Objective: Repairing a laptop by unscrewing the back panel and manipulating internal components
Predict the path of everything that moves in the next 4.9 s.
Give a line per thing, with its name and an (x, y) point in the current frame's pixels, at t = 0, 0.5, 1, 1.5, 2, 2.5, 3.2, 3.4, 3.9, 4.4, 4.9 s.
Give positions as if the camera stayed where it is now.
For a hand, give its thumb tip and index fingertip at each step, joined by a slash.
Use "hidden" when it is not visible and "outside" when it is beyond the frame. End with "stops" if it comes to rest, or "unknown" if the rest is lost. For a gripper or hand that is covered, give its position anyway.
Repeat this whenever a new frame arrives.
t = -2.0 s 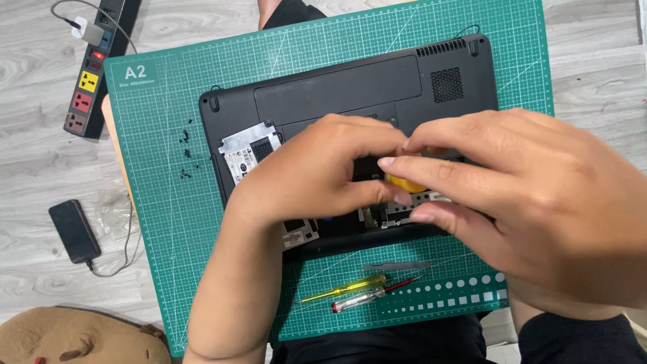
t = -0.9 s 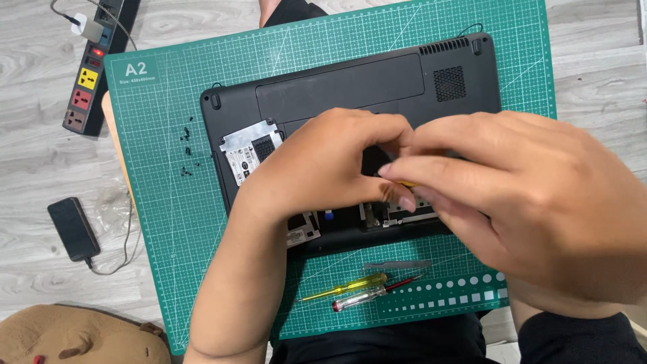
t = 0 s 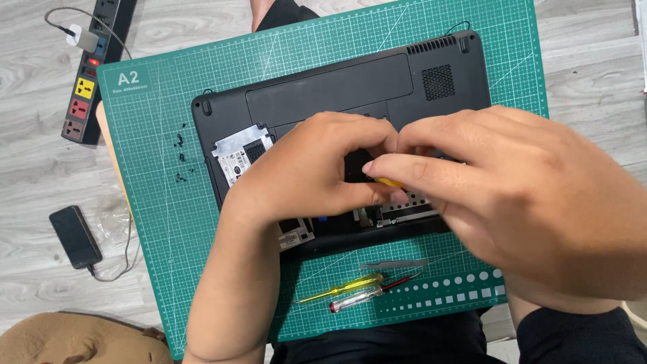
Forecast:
screwdriver with thick yellow-orange handle: (388, 182) (394, 175) (390, 165) (397, 173) (399, 178) (396, 183) (391, 165) (396, 164) (388, 162) (390, 170) (409, 159)
left hand: (400, 194)/(386, 181) (407, 196)/(378, 170) (390, 176)/(397, 162) (413, 197)/(375, 165) (386, 187)/(376, 176) (390, 192)/(388, 177) (382, 175)/(396, 163) (393, 182)/(397, 164) (391, 179)/(387, 171) (401, 182)/(404, 169) (405, 186)/(415, 162)
right hand: (443, 176)/(379, 167) (397, 195)/(387, 151) (443, 151)/(384, 151) (405, 180)/(391, 156) (397, 202)/(381, 162) (399, 206)/(378, 164) (405, 202)/(368, 178) (399, 171)/(391, 148) (424, 171)/(390, 175) (416, 191)/(385, 152) (401, 157)/(419, 136)

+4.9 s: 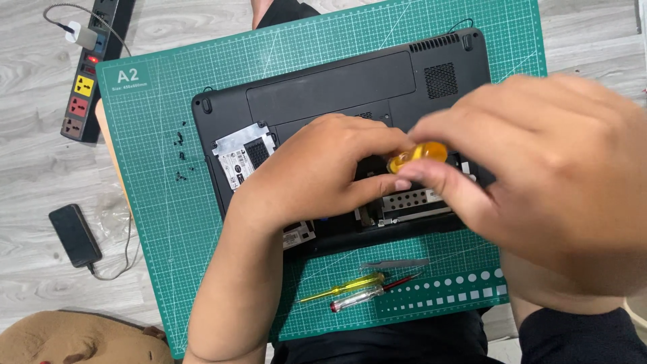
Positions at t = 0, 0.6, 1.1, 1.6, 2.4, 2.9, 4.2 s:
screwdriver with thick yellow-orange handle: (412, 158) (402, 150) (395, 158) (409, 160) stops
left hand: (408, 185)/(418, 161) (399, 181)/(402, 167) (403, 179)/(393, 168) (406, 185)/(414, 160) (406, 186)/(412, 170) (407, 188)/(401, 178) (401, 187)/(402, 176)
right hand: (404, 155)/(423, 134) (429, 164)/(394, 156) (441, 163)/(395, 170) (391, 181)/(419, 133) (410, 168)/(419, 144) (398, 169)/(430, 149) (406, 167)/(426, 145)

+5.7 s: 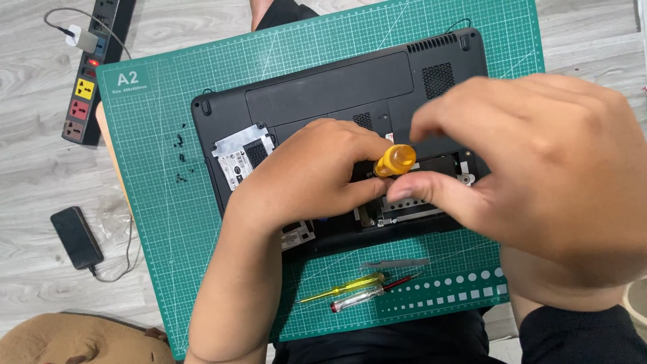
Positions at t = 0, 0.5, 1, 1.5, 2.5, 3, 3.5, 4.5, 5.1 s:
screwdriver with thick yellow-orange handle: (393, 162) (399, 166) (401, 167) (392, 163) (395, 172) (405, 160) (395, 159) (412, 161) (414, 178)
left hand: (394, 185)/(379, 181) (393, 186)/(398, 174) (382, 185)/(390, 173) (386, 184)/(379, 176) (399, 192)/(398, 180) (399, 186)/(389, 180) (390, 182)/(388, 174) (398, 178)/(411, 175) (400, 196)/(403, 193)
right hand: (385, 177)/(430, 131) (405, 179)/(402, 136) (395, 189)/(391, 138) (400, 183)/(383, 135) (391, 138)/(479, 175) (407, 162)/(412, 144) (398, 165)/(390, 135) (443, 148)/(420, 143) (407, 190)/(423, 161)

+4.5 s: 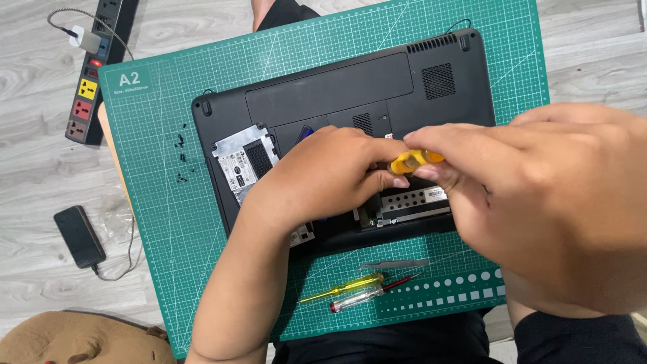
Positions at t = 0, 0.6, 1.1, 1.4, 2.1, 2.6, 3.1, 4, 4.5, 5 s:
screwdriver with thick yellow-orange handle: (411, 161) (413, 177) (416, 211) (411, 211) (409, 211) (409, 209) (401, 228) (406, 232) (404, 243) (403, 245)
left hand: (398, 178)/(411, 175) (399, 195)/(402, 192) (406, 229)/(383, 226) (402, 227)/(386, 221) (398, 223)/(382, 223) (397, 224)/(383, 221) (393, 240)/(404, 245) (409, 241)/(391, 219) (387, 239)/(417, 255) (394, 258)/(400, 244)
right hand: (442, 148)/(419, 142) (405, 189)/(422, 160) (413, 226)/(409, 192) (408, 223)/(403, 193) (412, 227)/(403, 195) (412, 222)/(402, 193) (474, 224)/(399, 240) (467, 256)/(407, 249) (447, 305)/(405, 285) (434, 295)/(392, 286)

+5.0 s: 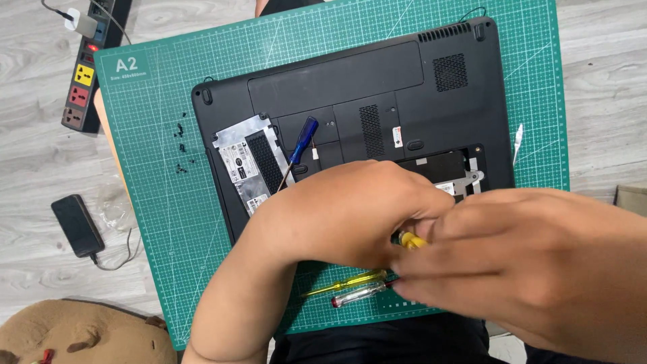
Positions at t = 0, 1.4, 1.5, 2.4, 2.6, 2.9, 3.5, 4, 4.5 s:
screwdriver with thick yellow-orange handle: (411, 241) (405, 232) (410, 235) (404, 223) (406, 218) (406, 220) (404, 225) (418, 233) (414, 218)
left hand: (400, 254)/(407, 240) (403, 240)/(417, 251) (402, 248)/(413, 248) (424, 253)/(401, 210) (404, 238)/(415, 224) (399, 230)/(396, 229) (402, 236)/(408, 241) (412, 256)/(439, 247) (424, 265)/(414, 215)
right hand: (443, 293)/(399, 284) (464, 264)/(400, 243) (443, 289)/(396, 248) (438, 279)/(409, 262) (439, 282)/(404, 263) (412, 251)/(393, 230) (431, 284)/(404, 265) (455, 273)/(426, 260) (453, 256)/(402, 232)

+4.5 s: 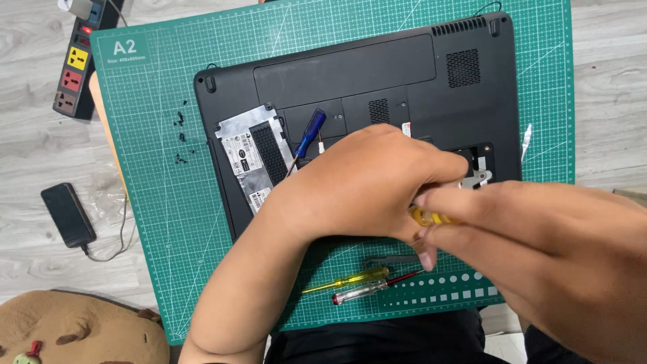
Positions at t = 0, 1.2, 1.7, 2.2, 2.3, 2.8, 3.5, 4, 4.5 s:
screwdriver with thick yellow-orange handle: (429, 216) (422, 221) (435, 234) (428, 224) (429, 221) (419, 220) (434, 215) (427, 225) (427, 220)
left hand: (435, 264)/(428, 213) (429, 258)/(426, 211) (410, 237)/(425, 232) (419, 237)/(426, 237) (420, 236)/(429, 231) (407, 232)/(422, 225) (428, 254)/(441, 226) (423, 235)/(411, 219) (427, 254)/(428, 215)
right hand: (470, 256)/(417, 231) (448, 270)/(426, 233) (440, 297)/(412, 248) (477, 265)/(430, 247) (474, 261)/(425, 244) (451, 270)/(417, 247) (468, 238)/(426, 228) (454, 260)/(414, 229) (474, 249)/(418, 230)

